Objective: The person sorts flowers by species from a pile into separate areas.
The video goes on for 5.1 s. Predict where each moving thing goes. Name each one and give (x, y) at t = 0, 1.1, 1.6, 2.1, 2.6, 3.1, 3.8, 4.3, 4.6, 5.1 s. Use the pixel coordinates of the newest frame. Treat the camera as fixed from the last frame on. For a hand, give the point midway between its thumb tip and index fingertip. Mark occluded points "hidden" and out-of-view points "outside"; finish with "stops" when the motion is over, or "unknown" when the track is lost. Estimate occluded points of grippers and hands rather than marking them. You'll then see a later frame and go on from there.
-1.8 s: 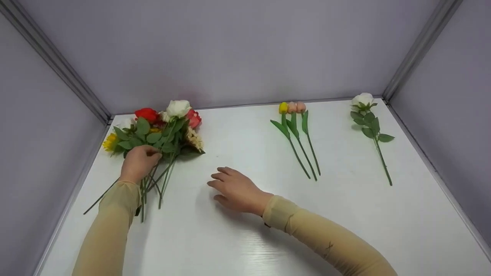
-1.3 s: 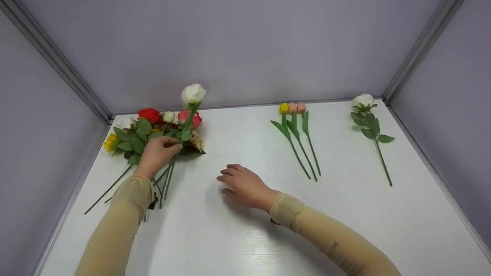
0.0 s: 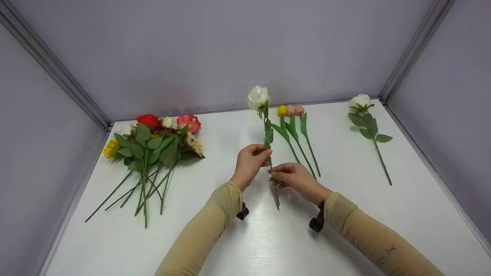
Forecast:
cream-white rose: (267, 138) (342, 123) (358, 136) stops
pink rose: (176, 154) (176, 154) (176, 154) (176, 154) (176, 154) (176, 154) (176, 154) (175, 154) (176, 151) (206, 148)
left hand: (271, 148) (313, 186) (323, 196) (319, 195) (304, 181) (221, 154) (172, 168) (175, 165) (176, 161) (208, 154)
right hand: (272, 172) (350, 148) (371, 161) (372, 161) (346, 148) (290, 162) (215, 197) (211, 201) (215, 197) (232, 189)

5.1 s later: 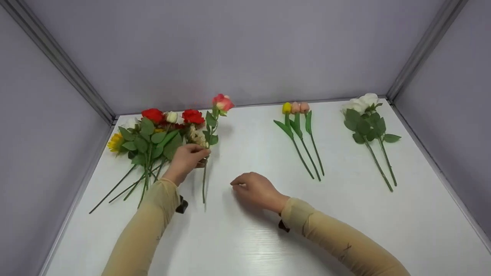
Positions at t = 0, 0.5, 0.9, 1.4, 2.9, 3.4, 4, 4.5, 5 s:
pink rose: (209, 143) (249, 138) (258, 141) (273, 139) (374, 139) stops
left hand: (211, 150) (251, 146) (262, 148) (277, 150) unknown
right hand: (234, 185) (253, 178) (262, 181) (278, 172) (383, 166) (370, 154) (298, 162) (234, 175) (208, 198)

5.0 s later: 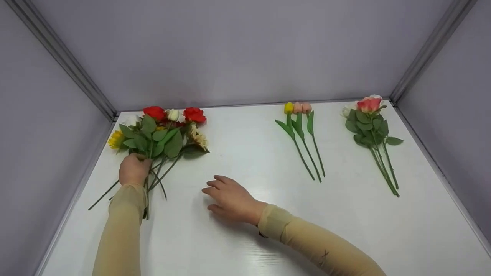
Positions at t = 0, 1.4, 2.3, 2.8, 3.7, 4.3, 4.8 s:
white rose: (137, 143) (129, 149) (140, 147) (146, 150) (158, 148) (191, 140) (193, 144)
red rose: (150, 143) (150, 143) (150, 143) (154, 146) (147, 134) (185, 132) (184, 123)
left hand: (149, 159) (134, 150) (149, 152) (158, 162) (158, 138) (193, 140) (194, 135)

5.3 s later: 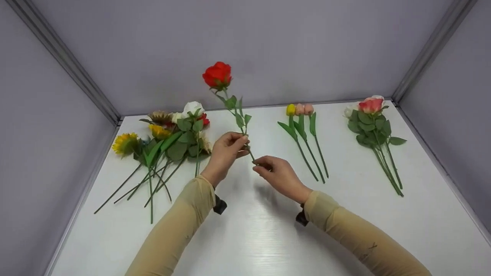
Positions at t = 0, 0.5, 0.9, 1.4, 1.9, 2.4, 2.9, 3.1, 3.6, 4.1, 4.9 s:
white rose: (197, 146) (197, 146) (197, 146) (197, 146) (197, 146) (197, 146) (197, 146) (197, 146) (197, 146) (196, 148) (186, 135)
red rose: (237, 115) (268, 133) (284, 138) (350, 135) (360, 147) stops
left hand: (247, 137) (271, 133) (286, 140) (316, 182) (333, 200) (327, 198) (300, 174) (266, 154) (193, 148) (199, 150) (190, 137)
right hand: (253, 165) (279, 179) (292, 172) (359, 159) (372, 167) (376, 165) (349, 158) (325, 161) (257, 174) (211, 197) (221, 188)

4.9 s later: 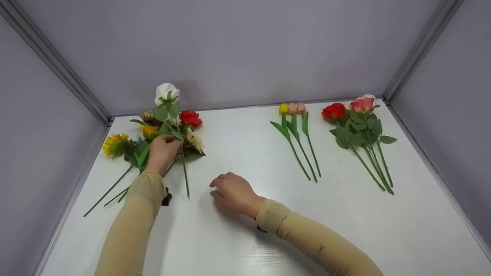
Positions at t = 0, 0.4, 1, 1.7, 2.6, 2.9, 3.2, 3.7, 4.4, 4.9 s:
white rose: (177, 136) (193, 134) (229, 132) (246, 139) (359, 133) (364, 140) stops
left hand: (182, 138) (197, 135) (233, 137) (248, 144) (314, 190) (317, 195) (312, 195) (305, 191) (198, 155) (147, 161)
right hand: (213, 189) (220, 175) (237, 162) (251, 168) (363, 158) (372, 166) (370, 166) (367, 158) (290, 167) (217, 193)

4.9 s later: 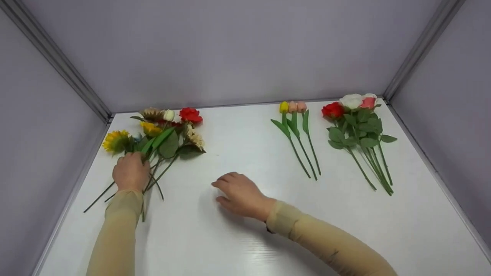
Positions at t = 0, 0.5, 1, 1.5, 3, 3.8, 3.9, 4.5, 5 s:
white tulip: (152, 150) (152, 150) (151, 150) (160, 149) (271, 145) (296, 141) (305, 138) stops
left hand: (148, 158) (150, 161) (148, 164) (157, 157) (269, 183) (278, 175) (281, 176) (290, 184) (288, 185)
right hand: (217, 190) (199, 201) (206, 198) (212, 194) (269, 142) (294, 138) (302, 137) (306, 139) (305, 140)

